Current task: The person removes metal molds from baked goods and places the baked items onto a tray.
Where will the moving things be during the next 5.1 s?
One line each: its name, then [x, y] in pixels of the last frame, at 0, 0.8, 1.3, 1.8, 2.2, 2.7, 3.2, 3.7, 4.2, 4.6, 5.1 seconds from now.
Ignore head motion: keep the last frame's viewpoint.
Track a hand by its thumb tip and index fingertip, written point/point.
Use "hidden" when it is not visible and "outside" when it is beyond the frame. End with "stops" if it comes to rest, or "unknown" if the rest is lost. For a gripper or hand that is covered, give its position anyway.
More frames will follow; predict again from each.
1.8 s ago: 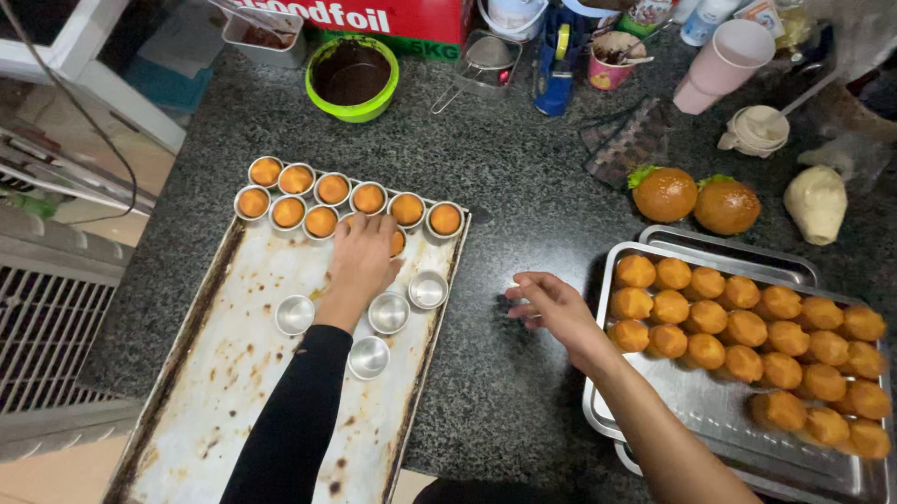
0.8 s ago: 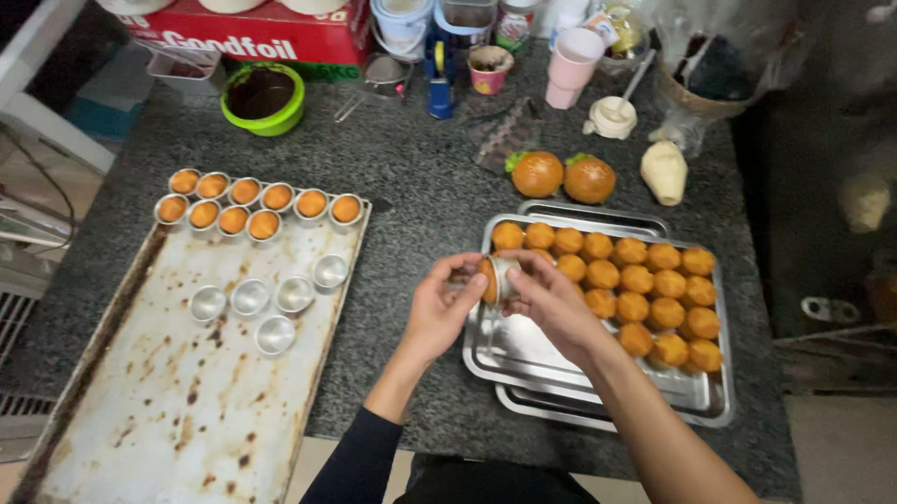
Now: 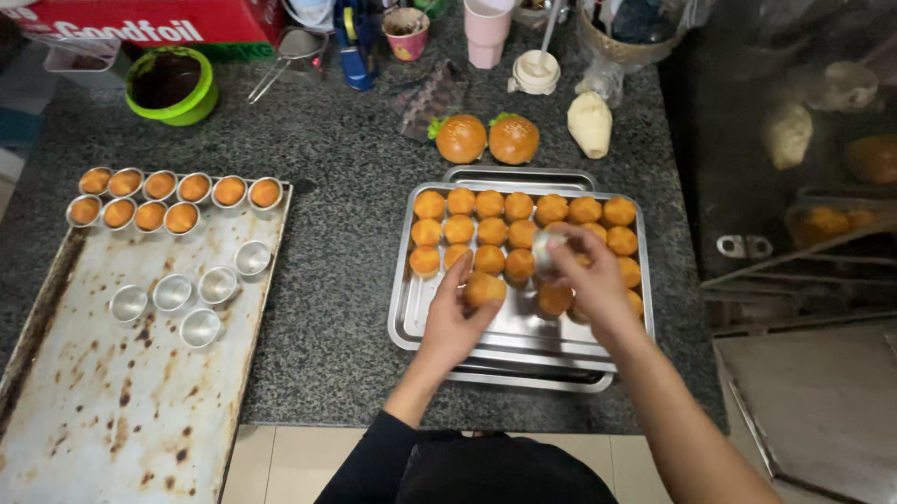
small round metal mold: [548, 252] [595, 257] [461, 243] [211, 259] [215, 250] stops
small round metal mold: [181, 218] [181, 218] [181, 218] [181, 218] [181, 218] [187, 221] [267, 226] [406, 247] [535, 240] [567, 256] [553, 256]
small golden cake: [484, 290] [528, 297] [520, 300] stops
small golden cake: [181, 217] [181, 217] [181, 217] [181, 217] [181, 217] [189, 219] [262, 228] [404, 266] [465, 295] [488, 294] [488, 293]
left hand: [499, 299]/[471, 250] [540, 315]/[522, 260] [453, 302]/[410, 239] [223, 259]/[178, 225] [219, 246]/[176, 237] [184, 233]/[159, 201] [240, 247]/[217, 194] [369, 253]/[385, 238] [474, 308]/[457, 266] [494, 311]/[480, 262] [496, 313]/[478, 263]
right hand: [552, 245]/[553, 229] [620, 248]/[609, 244] [479, 232]/[470, 222] [271, 259]/[282, 253] [289, 236]/[295, 239] [288, 230]/[293, 236] [267, 201]/[254, 208] [394, 238]/[395, 221] [542, 228]/[539, 220] [583, 240]/[571, 238] [568, 238]/[555, 237]

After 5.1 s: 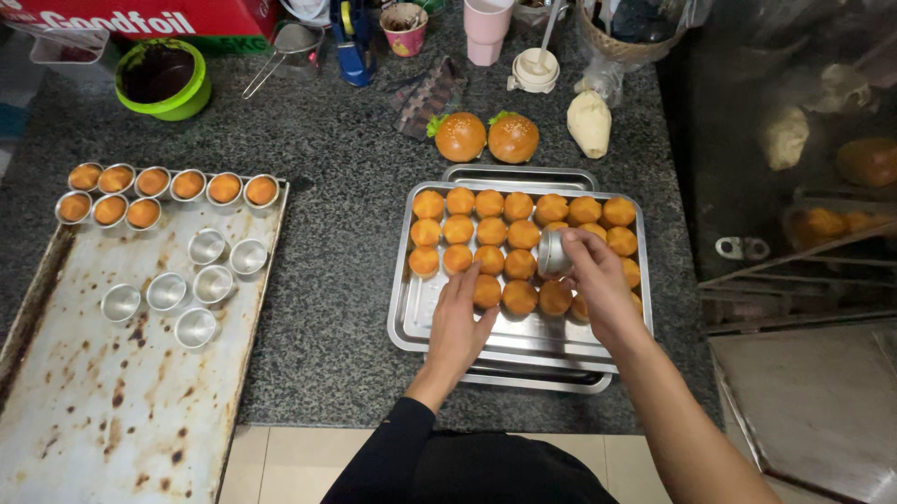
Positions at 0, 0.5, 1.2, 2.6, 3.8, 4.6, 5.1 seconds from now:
small round metal mold: [552, 253] [388, 265] [148, 251] stops
small round metal mold: [143, 214] [143, 214] [143, 214] [267, 224] [511, 238] [399, 252] [119, 229]
small golden cake: [143, 213] [143, 213] [143, 213] [265, 226] [446, 288] stops
left hand: [495, 311]/[477, 261] [385, 289]/[338, 228] [155, 254]/[130, 241] [222, 241]/[187, 194] [449, 306]/[430, 255] [369, 287]/[322, 226] [126, 226]/[68, 192]
right hand: [569, 235]/[555, 234] [390, 244]/[384, 233] [266, 214]/[272, 219] [248, 200]/[243, 203] [509, 232]/[510, 216] [398, 233]/[397, 223] [239, 221]/[246, 222]

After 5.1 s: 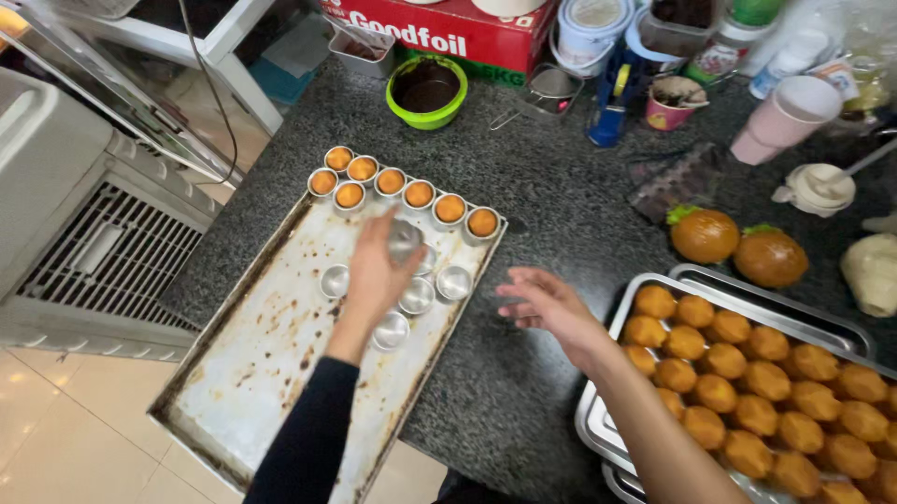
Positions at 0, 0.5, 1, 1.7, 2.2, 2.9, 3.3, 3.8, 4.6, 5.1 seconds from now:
small round metal mold: [404, 239] [357, 249] [353, 240] stops
small round metal mold: [349, 196] [349, 196] [361, 201] [514, 264] [666, 342] [739, 377] [734, 380] [617, 344] [308, 245] [310, 251]
small golden cake: [349, 195] [349, 195] [363, 202] [511, 265] [637, 348] [632, 396] [633, 395] [622, 382] stops
left hand: [424, 248]/[395, 204] [366, 236]/[334, 219] [365, 209]/[348, 182] [524, 286]/[504, 229] [631, 340]/[661, 340] [660, 431]/[658, 367] [664, 427]/[657, 365] [636, 399]/[610, 319] [317, 255]/[294, 207] [336, 191]/[307, 145]
right hand: [520, 279]/[511, 273] [469, 229]/[467, 227] [472, 227]/[471, 227] [537, 250]/[515, 244] [679, 361]/[689, 327] [766, 379]/[749, 357] [758, 379]/[740, 359] [648, 336]/[627, 321] [448, 238]/[442, 237] [422, 197]/[420, 199]

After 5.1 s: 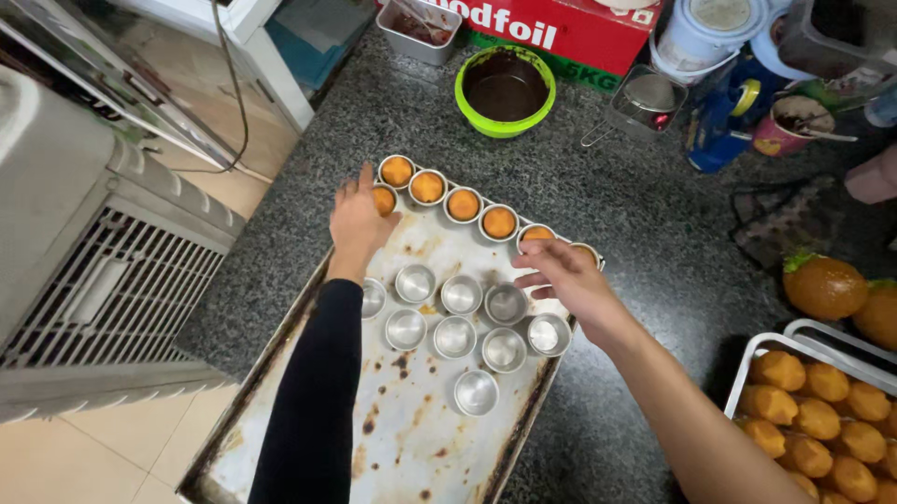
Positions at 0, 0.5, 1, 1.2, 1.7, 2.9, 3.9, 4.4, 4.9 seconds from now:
small round metal mold: [381, 200] [459, 235] [714, 364] [818, 436] outside outside [373, 233] [380, 247] [380, 247]
small golden cake: [381, 200] [459, 233] [691, 357] [792, 437] hidden outside hidden hidden hidden
left hand: [396, 217]/[365, 163] [483, 259]/[443, 196] [726, 381]/[721, 345] [819, 438]/[846, 450] outside outside [389, 253]/[369, 196] [393, 194]/[393, 145] [386, 188]/[400, 135]
right hand: [533, 253]/[521, 250] [544, 276]/[529, 265] [767, 392]/[755, 356] outside outside outside [550, 274]/[537, 267] [534, 239]/[523, 237] [538, 238]/[526, 237]

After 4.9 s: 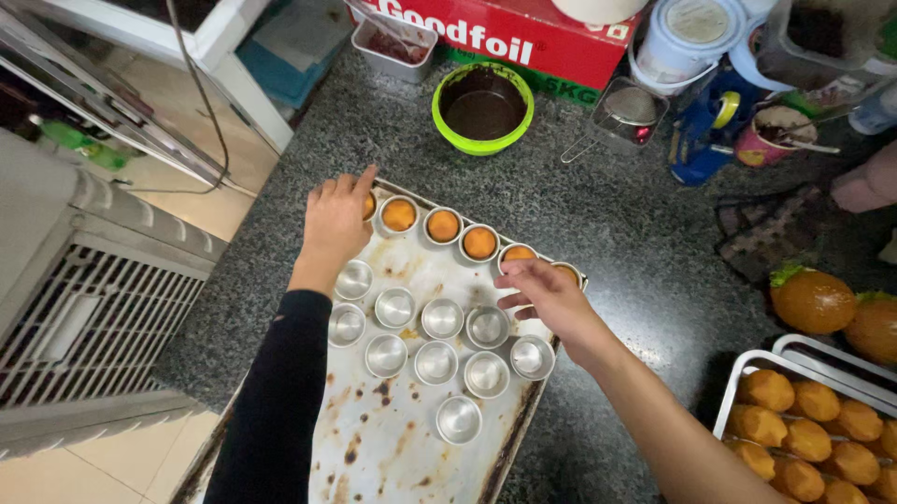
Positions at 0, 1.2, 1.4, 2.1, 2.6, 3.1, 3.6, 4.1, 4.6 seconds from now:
small round metal mold: [364, 206] outside outside outside outside outside [608, 431] [409, 252] [432, 270]
small golden cake: [366, 206] hidden hidden outside outside stops
left hand: [361, 221]/[371, 167] outside outside outside outside outside outside/[673, 449] [433, 271]/[403, 214] [407, 236]/[397, 180]
right hand: [513, 273]/[503, 269] outside outside outside outside outside [697, 449]/[645, 441] [567, 316]/[544, 313] [540, 293]/[524, 297]

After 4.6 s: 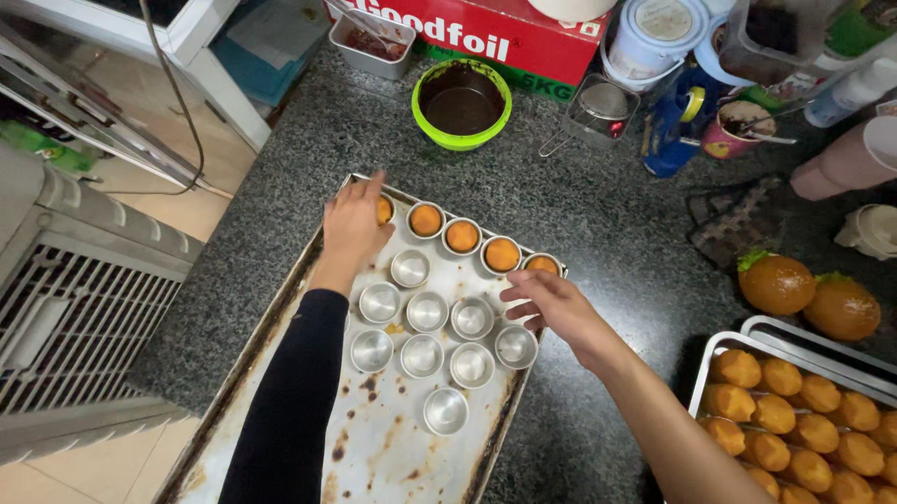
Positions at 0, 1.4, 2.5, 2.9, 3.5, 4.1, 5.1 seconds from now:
small round metal mold: [381, 210] [829, 467] outside outside outside [377, 219] [401, 238]
small round metal mold: [425, 220] [425, 220] [425, 220] [425, 220] [425, 220] [425, 220] [495, 240]
small golden cake: [383, 210] [778, 452] outside outside hidden hidden hidden
small golden cake: [425, 218] [425, 218] [425, 218] [425, 218] [425, 218] [425, 218] [495, 239]
left hand: [388, 227]/[377, 171] [834, 492]/[824, 456] outside outside outside/[856, 503] [390, 238]/[375, 179] [517, 270]/[515, 196]
right hand: [522, 276]/[506, 282] outside/[876, 468] outside outside [779, 430]/[708, 418] [580, 267]/[549, 279] [597, 284]/[571, 279]

